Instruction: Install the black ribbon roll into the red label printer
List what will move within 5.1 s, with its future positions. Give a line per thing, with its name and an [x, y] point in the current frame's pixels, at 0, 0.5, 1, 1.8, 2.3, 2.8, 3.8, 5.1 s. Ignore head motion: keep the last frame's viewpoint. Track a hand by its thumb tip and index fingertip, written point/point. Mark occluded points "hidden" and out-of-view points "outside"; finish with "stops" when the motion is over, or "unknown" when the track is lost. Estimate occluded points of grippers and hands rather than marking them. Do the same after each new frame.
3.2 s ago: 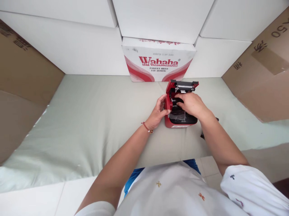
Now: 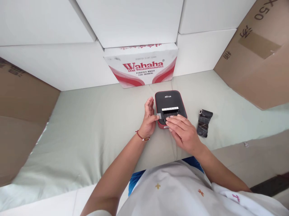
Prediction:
black ribbon roll: hidden hidden [168, 110] [183, 111] [187, 134] stops
black ribbon roll: [204, 122] [204, 122] [204, 122] [204, 122] [203, 122] [210, 118] [167, 110] [169, 108]
left hand: [160, 115]/[152, 97] [160, 114]/[153, 99] [161, 115]/[155, 101] [160, 115]/[155, 101] [159, 116]/[155, 102] [160, 116]/[155, 102] [160, 115]/[155, 102] [180, 132]/[188, 122]
right hand: [171, 129]/[162, 123] [170, 127]/[162, 125] [173, 103]/[171, 104] [182, 104]/[182, 100] [203, 111]/[201, 107] [213, 117]/[210, 111] [170, 106]/[163, 103] [178, 85]/[174, 74]

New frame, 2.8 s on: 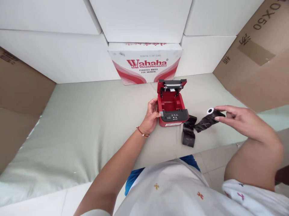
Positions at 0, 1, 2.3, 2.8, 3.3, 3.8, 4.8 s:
black ribbon roll: [210, 118] [170, 108] [171, 107] hidden hidden hidden hidden
left hand: [162, 114]/[157, 100] [162, 113]/[158, 100] [182, 130]/[190, 121] [182, 131]/[190, 121] [184, 130]/[189, 123] [173, 128]/[178, 120] [162, 112]/[154, 96]
right hand: [214, 117]/[210, 111] [173, 105]/[166, 101] [183, 84]/[179, 74] [179, 103]/[174, 105] [188, 110]/[178, 113] [190, 125]/[181, 118] [186, 124]/[177, 120]

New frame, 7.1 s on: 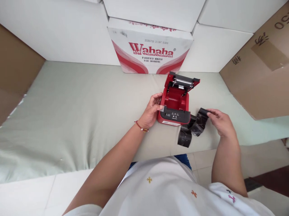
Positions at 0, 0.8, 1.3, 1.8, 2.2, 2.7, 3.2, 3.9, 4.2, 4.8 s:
black ribbon roll: [186, 133] [204, 124] [180, 109] [176, 103] [178, 105] [179, 106] [175, 106] stops
black ribbon roll: [200, 121] [198, 126] [196, 132] stops
left hand: [164, 106]/[163, 95] [164, 106]/[163, 96] [164, 106]/[163, 96] [164, 106]/[162, 96] [164, 106]/[162, 97] [175, 117]/[166, 96] [174, 118]/[166, 96] [173, 117]/[167, 98] stops
right hand: [209, 112]/[208, 110] [199, 119]/[197, 113] [180, 102]/[180, 94] [178, 99]/[178, 91] [175, 123]/[168, 119] [181, 124]/[173, 121] [184, 99]/[178, 99] [180, 98]/[176, 98] stops

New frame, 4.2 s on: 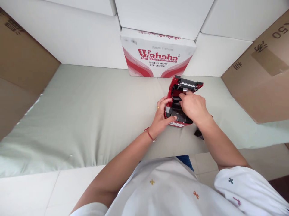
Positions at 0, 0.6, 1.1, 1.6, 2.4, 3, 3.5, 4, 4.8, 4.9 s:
left hand: [177, 118]/[172, 101] [177, 117]/[172, 101] [177, 117]/[171, 100] [171, 114]/[168, 99] [173, 116]/[166, 96] [172, 117]/[167, 95] unknown
right hand: [183, 100]/[181, 99] [182, 101]/[181, 99] [181, 101]/[178, 99] [182, 126]/[172, 120] [208, 98]/[204, 86] [191, 106]/[184, 102] [190, 110]/[186, 109] [177, 126]/[169, 120] [177, 124]/[169, 121] [180, 121]/[172, 120]

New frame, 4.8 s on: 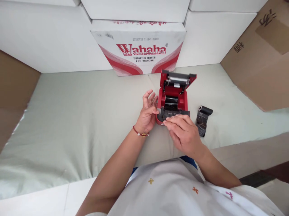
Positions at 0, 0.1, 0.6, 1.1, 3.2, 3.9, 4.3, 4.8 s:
red label printer: [174, 103] [174, 104] [175, 104] [174, 104] [152, 105] stops
black ribbon roll: [171, 104] [171, 104] [171, 105] [171, 104] [186, 106] [175, 128] stops
black ribbon roll: [203, 120] [203, 120] [203, 120] [203, 120] [203, 120] [201, 121] [204, 127] [156, 119]
left hand: [159, 113]/[152, 92] [158, 111]/[153, 94] [155, 106]/[152, 99] [156, 106]/[153, 99] [132, 104]/[139, 95] [129, 104]/[138, 102] [130, 104]/[138, 103] [125, 116]/[131, 107]
right hand: [171, 127]/[161, 125] [173, 124]/[164, 123] [177, 101]/[175, 102] [177, 101]/[174, 96] [177, 105]/[171, 103] [201, 105]/[198, 102] [204, 122]/[199, 119] [158, 122]/[155, 120]

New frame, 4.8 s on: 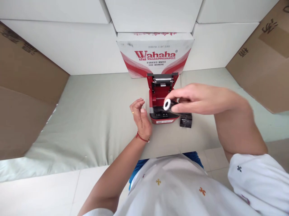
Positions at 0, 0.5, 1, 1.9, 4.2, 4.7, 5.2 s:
black ribbon roll: [172, 106] [167, 108] [163, 105] [163, 103] [163, 103] [161, 105] [170, 105]
left hand: [141, 109]/[145, 102] [158, 121]/[159, 108] [169, 123]/[173, 119] [168, 120]/[173, 117] [153, 109]/[145, 91] [152, 108]/[148, 93] [152, 108]/[149, 92]
right hand: [171, 111]/[168, 111] [162, 100]/[158, 98] [160, 99]/[159, 96] [167, 82]/[164, 79] unknown

